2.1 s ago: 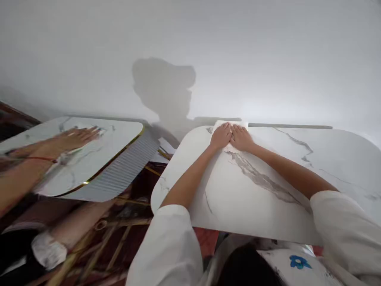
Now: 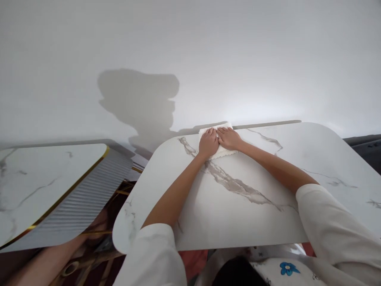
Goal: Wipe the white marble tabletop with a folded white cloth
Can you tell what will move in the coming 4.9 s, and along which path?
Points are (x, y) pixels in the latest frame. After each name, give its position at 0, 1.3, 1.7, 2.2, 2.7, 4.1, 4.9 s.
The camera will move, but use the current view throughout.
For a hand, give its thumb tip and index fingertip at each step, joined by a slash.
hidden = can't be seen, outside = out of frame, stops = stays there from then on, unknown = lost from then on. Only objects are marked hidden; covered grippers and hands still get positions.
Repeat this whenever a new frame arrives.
folded white cloth: (217, 141) (238, 172) (246, 215) (280, 203) (261, 154) (274, 160) (309, 214)
left hand: (217, 136)/(217, 129) (238, 167)/(238, 153) (246, 209)/(244, 184) (280, 199)/(274, 175) (260, 149)/(258, 140) (275, 157)/(273, 144) (313, 213)/(307, 185)
right hand: (219, 138)/(216, 130) (242, 170)/(240, 154) (251, 213)/(245, 188) (286, 200)/(276, 178) (263, 153)/(258, 141) (278, 159)/(275, 145) (319, 214)/(308, 188)

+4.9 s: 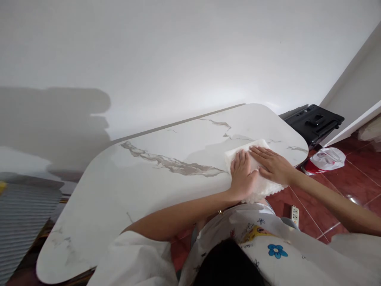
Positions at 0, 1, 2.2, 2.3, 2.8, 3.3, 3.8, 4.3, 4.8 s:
folded white cloth: (252, 171) (231, 119) (259, 132) (261, 136) (282, 152) (284, 128) (261, 113) (233, 113) (192, 127)
left hand: (254, 169)/(249, 151) (230, 114)/(228, 108) (259, 127)/(256, 119) (262, 132)/(259, 122) (286, 150)/(282, 136) (285, 124)/(284, 117) (260, 108)/(260, 103) (232, 109)/(234, 106) (186, 122)/(191, 119)
right hand: (257, 168)/(247, 152) (231, 116)/(228, 109) (261, 129)/(257, 120) (264, 134)/(259, 124) (288, 151)/(280, 136) (286, 126)/(281, 118) (263, 110)/(258, 104) (234, 110)/(232, 106) (189, 124)/(189, 118)

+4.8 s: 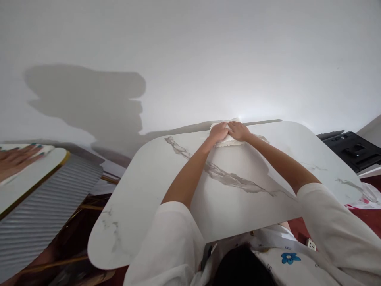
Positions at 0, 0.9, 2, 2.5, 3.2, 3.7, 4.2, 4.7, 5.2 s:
folded white cloth: (228, 133) (147, 166) (163, 177) (166, 148) (188, 159) (175, 211) (210, 201) (200, 156) (202, 138)
left hand: (225, 129)/(228, 126) (142, 162)/(149, 150) (160, 171)/(161, 158) (164, 144)/(165, 137) (184, 154)/(187, 143) (170, 206)/(170, 184) (208, 195)/(205, 177) (198, 151)/(197, 142) (201, 134)/(200, 127)
right hand: (227, 131)/(227, 124) (142, 166)/(150, 151) (162, 174)/(160, 160) (166, 145)/(165, 137) (187, 157)/(187, 145) (174, 212)/(173, 189) (213, 201)/(206, 181) (202, 154)/(197, 143) (204, 136)/(201, 128)

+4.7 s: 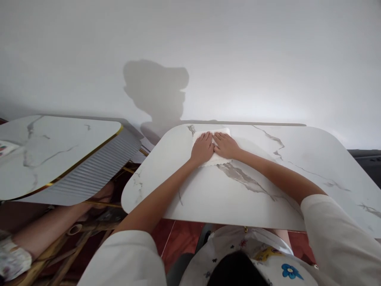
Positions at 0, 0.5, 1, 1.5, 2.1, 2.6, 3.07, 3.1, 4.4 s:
folded white cloth: (213, 147) (218, 131) (230, 139) (222, 163) (226, 198) (243, 174) (240, 143) (240, 142) (251, 175)
left hand: (212, 142)/(212, 134) (218, 127)/(218, 121) (229, 135)/(231, 127) (221, 160)/(223, 147) (224, 193)/(226, 172) (244, 170)/(245, 155) (240, 140)/(240, 131) (240, 138)/(240, 129) (251, 173)/(253, 158)
right hand: (214, 145)/(213, 135) (220, 129)/(219, 121) (231, 138)/(233, 128) (223, 164)/(224, 150) (228, 200)/(226, 178) (247, 174)/(244, 158) (242, 142)/(241, 132) (241, 140)/(241, 131) (256, 177)/(255, 160)

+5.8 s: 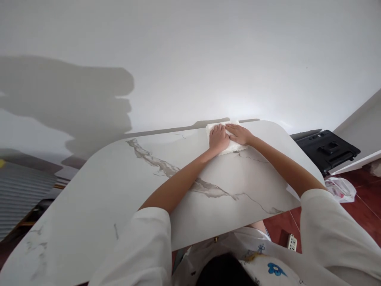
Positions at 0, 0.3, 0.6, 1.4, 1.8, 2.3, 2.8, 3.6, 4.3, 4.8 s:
folded white cloth: (227, 137) (230, 130) (243, 133) (276, 191) (287, 168) (268, 141) (265, 129) (301, 166) (237, 208) (89, 250)
left hand: (226, 133)/(224, 126) (230, 127)/(228, 121) (243, 129)/(242, 122) (278, 188)/(272, 169) (292, 166)/(285, 152) (270, 136)/(265, 128) (269, 126)/(264, 119) (307, 164)/(301, 150) (236, 205)/(241, 183) (81, 249)/(106, 211)
right hand: (228, 136)/(224, 127) (231, 130)/(228, 121) (245, 131)/(242, 123) (281, 192)/(273, 171) (292, 166)/(285, 153) (270, 135)/(264, 128) (269, 126)/(263, 120) (309, 164)/(300, 152) (239, 206)/(234, 183) (85, 255)/(95, 219)

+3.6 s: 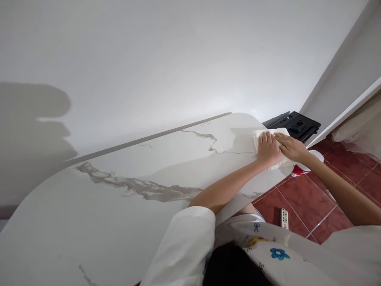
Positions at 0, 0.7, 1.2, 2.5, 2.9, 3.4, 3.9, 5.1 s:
folded white cloth: (274, 148) (220, 203) outside (91, 170) (82, 185) (36, 249) outside (111, 162)
left hand: (278, 145)/(272, 134) (219, 201)/(220, 178) outside/(61, 257) (77, 169)/(86, 155) (71, 185)/(84, 167) (21, 252)/(39, 219) outside/(27, 268) (105, 159)/(109, 148)
right hand: (280, 145)/(271, 136) (221, 201)/(213, 180) outside/(46, 272) (80, 168)/(82, 156) (71, 187)/(79, 167) (21, 256)/(34, 221) outside/(23, 275) (108, 160)/(104, 150)

